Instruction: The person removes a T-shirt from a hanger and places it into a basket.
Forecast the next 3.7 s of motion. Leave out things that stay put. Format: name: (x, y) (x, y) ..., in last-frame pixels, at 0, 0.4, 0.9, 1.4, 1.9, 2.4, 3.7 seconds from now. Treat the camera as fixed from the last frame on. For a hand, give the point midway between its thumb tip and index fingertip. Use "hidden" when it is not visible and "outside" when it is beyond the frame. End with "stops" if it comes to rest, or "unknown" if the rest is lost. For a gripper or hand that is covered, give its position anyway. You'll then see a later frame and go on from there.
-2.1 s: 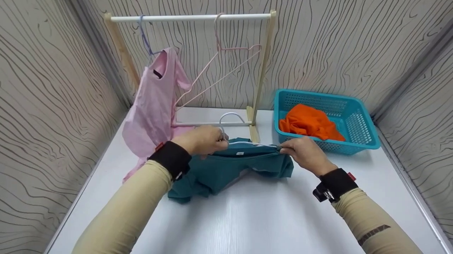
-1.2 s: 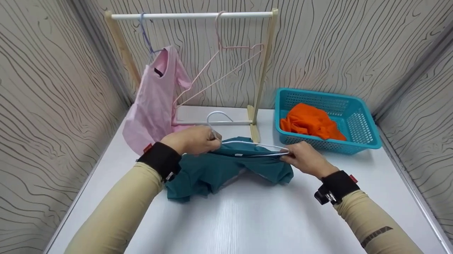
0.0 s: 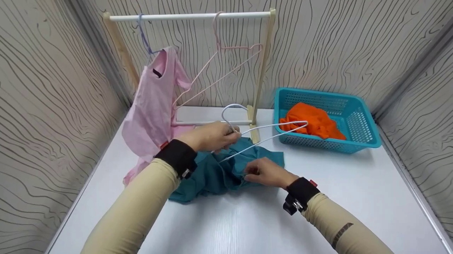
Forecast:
white hanger: (239, 136) (250, 130) (214, 127) (178, 106) (215, 72) (229, 56) (223, 62)
left hand: (241, 147) (252, 141) (219, 134) (184, 114) (216, 80) (225, 61) (218, 72)
right hand: (251, 183) (251, 186) (270, 183) (271, 181) (278, 183) (282, 184) (280, 187)

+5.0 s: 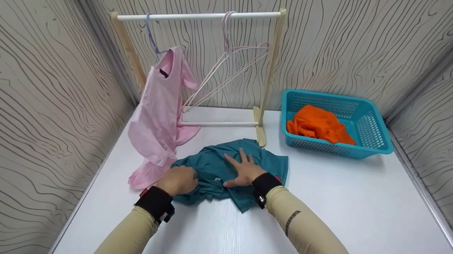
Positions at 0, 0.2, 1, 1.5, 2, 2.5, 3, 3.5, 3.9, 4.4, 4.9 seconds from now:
teal T-shirt: (223, 171) (221, 171) (231, 184) (266, 189) (318, 146) (354, 94) (325, 122) (318, 124) (317, 124) (317, 124) (318, 120)
left hand: (200, 188) (198, 190) (201, 189) (209, 188) (216, 189) (214, 190) (212, 192) (214, 192) (210, 193) (208, 190) (209, 187)
right hand: (231, 176) (226, 181) (244, 187) (276, 177) (331, 130) (376, 78) (346, 117) (339, 133) (340, 133) (340, 131) (319, 137)

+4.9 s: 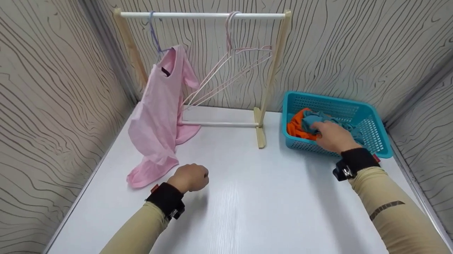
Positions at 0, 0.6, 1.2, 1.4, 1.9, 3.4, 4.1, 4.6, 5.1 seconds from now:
teal T-shirt: (319, 122) (335, 131) stops
pink T-shirt: (159, 111) (159, 111) (159, 111) (159, 111) (160, 112) (159, 112) (156, 115) (153, 114) (142, 111)
blue hanger: (159, 50) (159, 50) (159, 50) (159, 50) (159, 50) (153, 46) (152, 49) (150, 47) (134, 39)
left hand: (209, 187) (197, 166) (149, 118) (144, 112) (158, 109) (148, 91) (142, 90) (139, 87) (119, 85)
right hand: (319, 139) (285, 173) (279, 180) (279, 181) (281, 185) (288, 190) (286, 190) stops

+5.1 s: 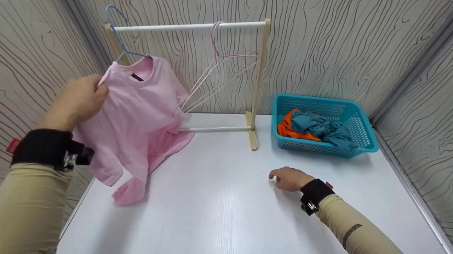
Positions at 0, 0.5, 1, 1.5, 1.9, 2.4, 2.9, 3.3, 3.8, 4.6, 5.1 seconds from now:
pink T-shirt: (134, 120) (138, 149) (144, 156) (141, 164) (153, 163) (190, 156) (219, 160) (223, 165) (226, 175) (227, 174) (224, 169)
blue hanger: (125, 52) (139, 95) (157, 113) (154, 126) (176, 133) (221, 129) (249, 127) (246, 129) (236, 144) (228, 147) (217, 144)
left hand: (111, 95) (121, 132) (132, 150) (117, 161) (134, 164) (176, 152) (204, 145) (220, 148) (238, 156) (230, 160) (221, 157)
right hand: (278, 188) (278, 190) (278, 189) (274, 190) (274, 188) (279, 159) (275, 150) (274, 150) (268, 160) (277, 160) (281, 153)

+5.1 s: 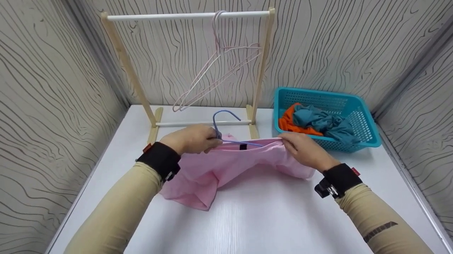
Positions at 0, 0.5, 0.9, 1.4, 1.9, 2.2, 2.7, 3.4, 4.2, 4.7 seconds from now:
pink T-shirt: (225, 164) (224, 161) (225, 165) (224, 168) (224, 169) (223, 170) (224, 174) (230, 175) stops
blue hanger: (219, 138) (210, 136) (213, 139) (208, 141) (208, 142) (210, 139) (218, 141) (248, 137) (283, 128) (227, 126)
left hand: (222, 152) (213, 150) (217, 152) (214, 154) (213, 154) (214, 153) (222, 154) (250, 150) (284, 140) (230, 136)
right hand: (283, 148) (286, 148) (280, 153) (286, 165) (287, 168) (278, 175) (270, 179) (261, 187) (270, 188) (275, 188)

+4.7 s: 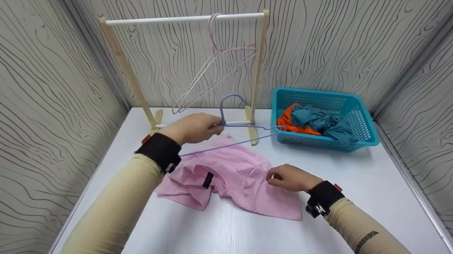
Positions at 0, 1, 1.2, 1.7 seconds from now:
blue hanger: (224, 126) (208, 77) (211, 69) (215, 44)
left hand: (227, 137) (210, 90) (212, 83) (215, 60)
right hand: (273, 188) (278, 185) (280, 183) (282, 183)

